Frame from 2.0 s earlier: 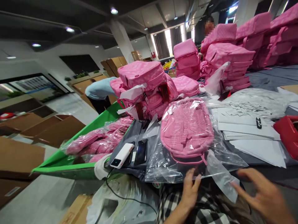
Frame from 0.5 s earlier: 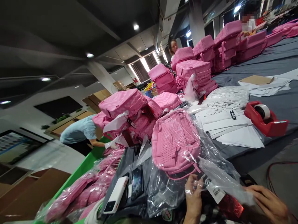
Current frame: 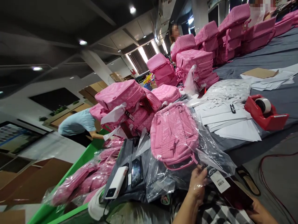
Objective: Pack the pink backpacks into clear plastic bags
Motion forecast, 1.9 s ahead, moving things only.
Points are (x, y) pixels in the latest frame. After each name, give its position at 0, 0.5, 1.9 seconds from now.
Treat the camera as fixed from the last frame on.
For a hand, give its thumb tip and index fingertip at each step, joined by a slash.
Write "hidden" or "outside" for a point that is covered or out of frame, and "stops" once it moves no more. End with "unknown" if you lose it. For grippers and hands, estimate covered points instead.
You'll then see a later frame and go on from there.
left hand: (205, 168)/(203, 166) (208, 168)/(207, 169) (211, 171)/(218, 168)
right hand: (236, 208)/(234, 209) (224, 175)/(223, 172) (225, 158)/(216, 151)

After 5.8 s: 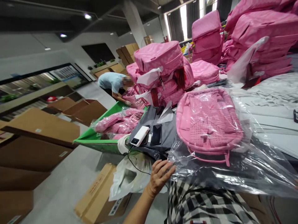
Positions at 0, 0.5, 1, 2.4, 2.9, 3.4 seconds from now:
clear plastic bag: (214, 142) (212, 131) (213, 131) (208, 130) (208, 130) (210, 126)
left hand: (169, 170)/(173, 168) (168, 143)/(172, 149) (213, 158)/(204, 148) (209, 143)/(204, 149) (207, 143)/(205, 149) (207, 144)/(205, 147)

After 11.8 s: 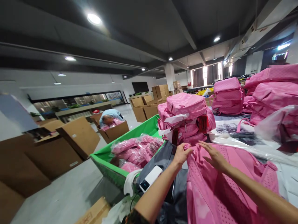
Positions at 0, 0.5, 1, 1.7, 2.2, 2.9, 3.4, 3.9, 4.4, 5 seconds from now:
pink backpack: (228, 187) (230, 193) (228, 194) (231, 191) (225, 190) (227, 207) (234, 206) (237, 206) (234, 191) (235, 183)
left hand: (190, 148)/(190, 147) (197, 141)/(195, 146) (212, 150)/(207, 149) (238, 165)/(238, 167) (229, 221)/(232, 222) (209, 166)/(210, 157) (216, 157)/(212, 149) (221, 158)/(215, 152) (251, 218)/(245, 211) (236, 191)/(237, 189)
right hand: (202, 157)/(197, 152) (207, 207)/(202, 202) (269, 214)/(256, 207) (274, 154)/(274, 159) (227, 152)/(233, 152) (237, 168)/(233, 163) (227, 156)/(228, 154) (230, 162)/(229, 158) (227, 180)/(223, 175) outside

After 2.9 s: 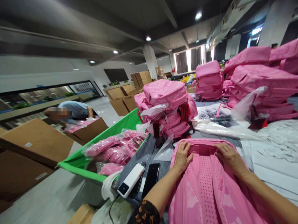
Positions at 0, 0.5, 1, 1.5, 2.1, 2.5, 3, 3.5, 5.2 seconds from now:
pink backpack: (207, 185) (214, 182) (216, 182) (214, 170) (215, 163) (215, 169) (209, 181) (212, 170) (212, 170)
left hand: (191, 154)/(192, 145) (198, 143)/(195, 136) (203, 144)/(198, 138) (226, 196)/(222, 190) (215, 172)/(216, 169) (217, 178)/(211, 159) (218, 184)/(207, 167) (213, 174)/(210, 156) (218, 173)/(212, 156)
right hand: (216, 152)/(213, 147) (208, 140)/(209, 138) (211, 146)/(209, 142) (207, 163)/(204, 159) (216, 208)/(214, 208) (215, 215)/(214, 213) (215, 156)/(212, 151) (228, 126)/(228, 126) unknown

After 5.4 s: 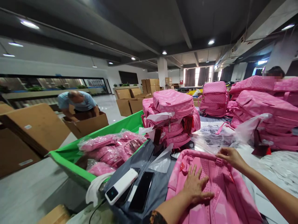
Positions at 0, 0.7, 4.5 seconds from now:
clear plastic bag: (209, 148) (207, 163) hidden
left hand: (216, 197)/(210, 177) (193, 180)/(189, 161) unknown
right hand: (214, 154)/(221, 158) (205, 160)/(205, 159) unknown

